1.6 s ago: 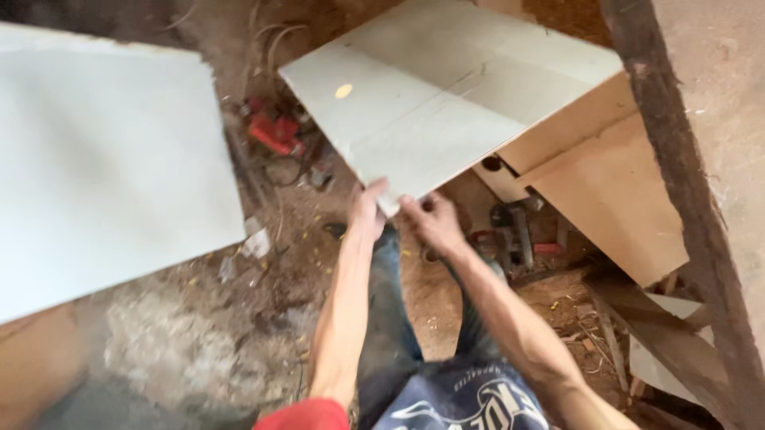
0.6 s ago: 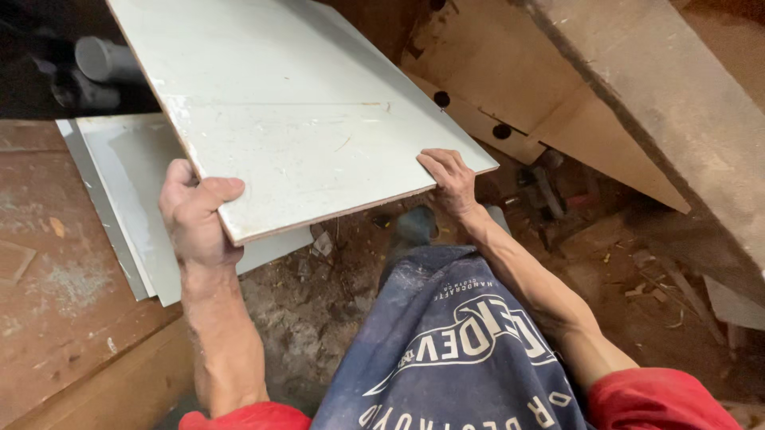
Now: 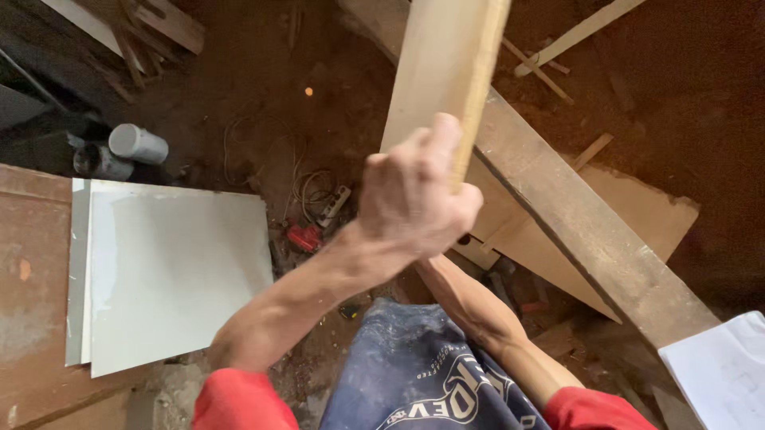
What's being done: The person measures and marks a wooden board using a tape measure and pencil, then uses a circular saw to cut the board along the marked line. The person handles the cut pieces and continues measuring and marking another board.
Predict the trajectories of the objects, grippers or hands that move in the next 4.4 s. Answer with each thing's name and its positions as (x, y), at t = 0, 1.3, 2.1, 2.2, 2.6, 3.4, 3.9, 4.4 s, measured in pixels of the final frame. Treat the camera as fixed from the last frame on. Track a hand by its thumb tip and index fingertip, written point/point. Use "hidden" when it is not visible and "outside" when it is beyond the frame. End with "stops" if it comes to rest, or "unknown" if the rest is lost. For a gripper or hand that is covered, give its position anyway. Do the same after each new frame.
plywood panel with one white face: (448, 78) (499, 104) (467, 104) (460, 95) (463, 90) (438, 70) (463, 78) (458, 60)
left hand: (450, 174)/(445, 150) (374, 82)/(376, 84) (378, 149)/(398, 153) (377, 145)/(401, 147) (380, 104)/(390, 102) (381, 62)/(404, 65) (401, 62)/(411, 73) (405, 41)/(401, 50)
right hand: (374, 196)/(384, 176) (419, 177)/(414, 179) (488, 199)/(484, 201) (493, 189)/(487, 189) (499, 136)/(497, 133) (451, 121)/(446, 123) (465, 124)/(458, 122) (428, 136)/(429, 119)

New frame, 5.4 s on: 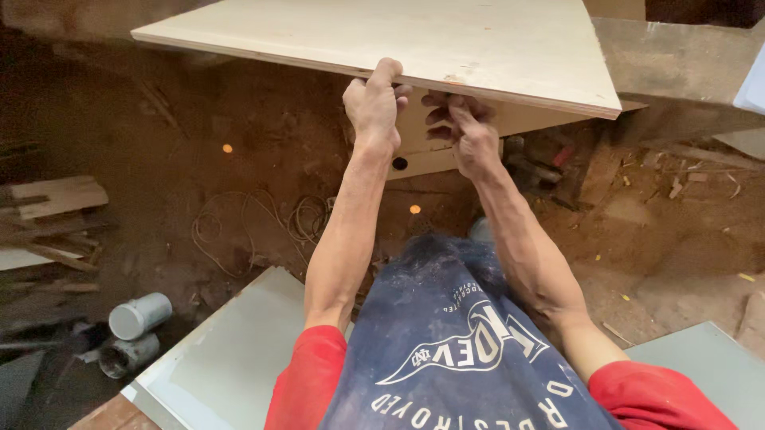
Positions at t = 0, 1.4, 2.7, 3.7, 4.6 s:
plywood panel with one white face: (406, 48) (431, 57) (434, 138) (261, 193) (261, 193)
left hand: (394, 64)/(392, 74) (410, 72)/(408, 80) (403, 219)/(405, 219) (370, 371)/(376, 372) (376, 340)/(371, 333)
right hand: (458, 101)/(442, 95) (449, 107)/(460, 106) (517, 177)/(450, 192) (409, 273)/(414, 268) (380, 303)/(377, 300)

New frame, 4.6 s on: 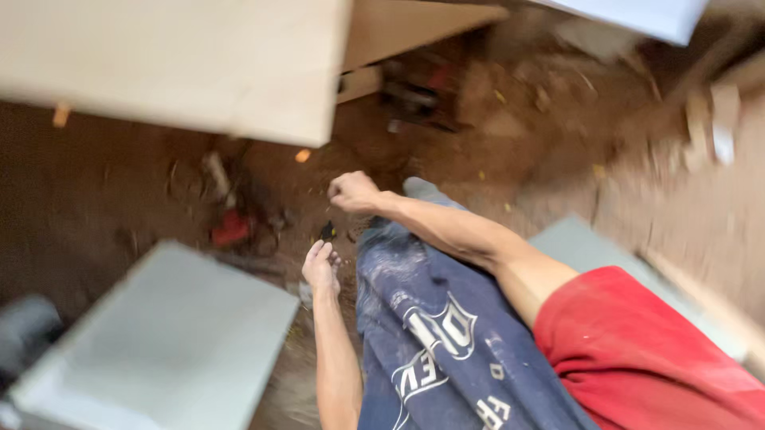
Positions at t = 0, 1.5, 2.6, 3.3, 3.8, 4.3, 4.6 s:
plywood panel with one white face: (179, 66) (179, 66) (179, 66) outside outside outside outside
left hand: (330, 242)/(323, 237) (459, 198)/(453, 189) (288, 182)/(286, 179) (211, 53)/(194, 52) (142, 2)/(135, 14) (216, 46)/(213, 46) (203, 62)/(202, 61)
right hand: (336, 200)/(332, 197) (554, 177)/(549, 172) (342, 53)/(345, 55) (272, 16)/(279, 20) outside outside outside

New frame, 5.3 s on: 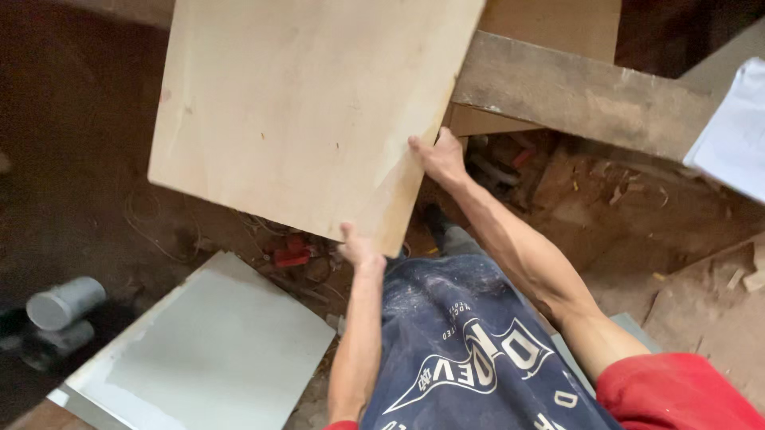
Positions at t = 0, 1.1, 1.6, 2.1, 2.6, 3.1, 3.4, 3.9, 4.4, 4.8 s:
plywood panel with one white face: (311, 113) (337, 117) (386, 35) stops
large stained plywood sheet: (550, 36) (550, 36) (550, 36) (550, 36) (550, 36) (472, 86) (423, 70) (348, 83) (419, 92) (418, 88)
narrow wooden strip: hidden hidden hidden (471, 74) (471, 62) (454, 68) (421, 91) (371, 102) (396, 105) (396, 104)
circular saw: (493, 170) (493, 170) (493, 170) (488, 144) (488, 169) (471, 161) stops
left hand: (344, 222)/(351, 222) (415, 243)/(415, 235) (479, 129)/(477, 138) (456, 123)/(451, 117) (446, 105)/(444, 91) (433, 91)/(431, 95) (391, 111)/(393, 112) (360, 124)/(360, 121) (382, 129)/(380, 125) (399, 112)/(396, 108)
right hand: (413, 139)/(428, 133) (563, 213)/(546, 220) (513, 165)/(514, 166) (474, 160)/(480, 146) (478, 187)/(479, 182) (479, 94)/(480, 93) (496, 71)/(503, 63) (491, 76)/(495, 69) (490, 81)/(492, 77) (487, 84)/(488, 81)

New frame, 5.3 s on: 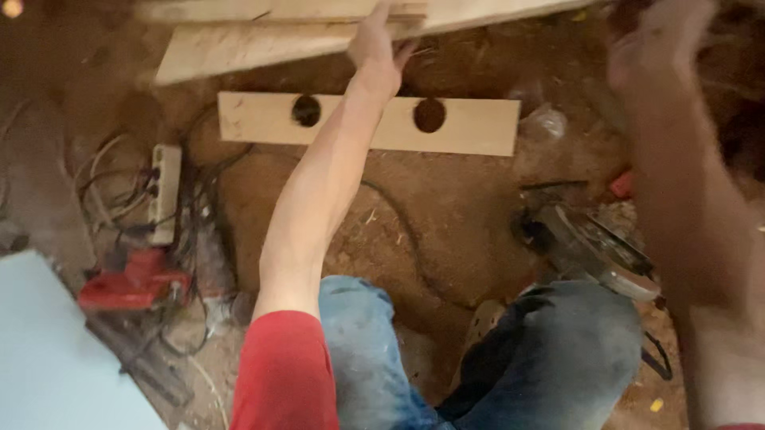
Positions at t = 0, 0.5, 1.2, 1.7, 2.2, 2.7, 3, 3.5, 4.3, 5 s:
large stained plywood sheet: (311, 38) outside stops
narrow wooden strip: (287, 12) (439, 21) (439, 21) (439, 21) (439, 21) hidden hidden hidden hidden hidden
try square with red handle: (622, 182) (622, 182) (622, 182) (636, 116) outside hidden hidden hidden hidden hidden
black pen: hidden hidden hidden hidden outside (615, 150) (471, 149) (312, 149) (277, 221) (203, 219)
black and yellow tape measure: hidden hidden hidden hidden hidden hidden hidden (250, 217) (250, 217) (194, 240)
left hand: (385, 17)/(389, 19) (434, 92)/(415, 113) (491, 152)/(477, 137) (498, 168)/(488, 150) (604, 190)/(581, 183) (420, 255)/(418, 256) (212, 207)/(227, 207) (199, 312)/(214, 311) (223, 264)/(245, 255) (214, 267)/(234, 260)
right hand: outside (585, 173)/(587, 166) (584, 173)/(585, 176) (649, 130)/(671, 134) outside unknown

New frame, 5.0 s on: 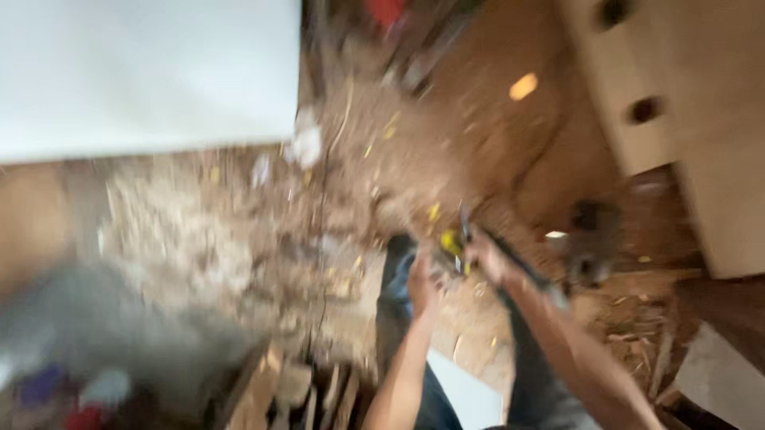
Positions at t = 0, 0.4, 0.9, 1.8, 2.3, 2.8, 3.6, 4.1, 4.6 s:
black pen: (464, 220) (642, 370) outside outside outside outside outside outside outside
black and yellow tape measure: (453, 246) (623, 382) outside outside outside outside outside outside outside
left hand: (426, 258)/(435, 258) (566, 353)/(559, 354) outside outside outside outside outside outside outside
right hand: (465, 256)/(458, 239) (622, 427)/(615, 392) outside outside outside outside outside outside outside

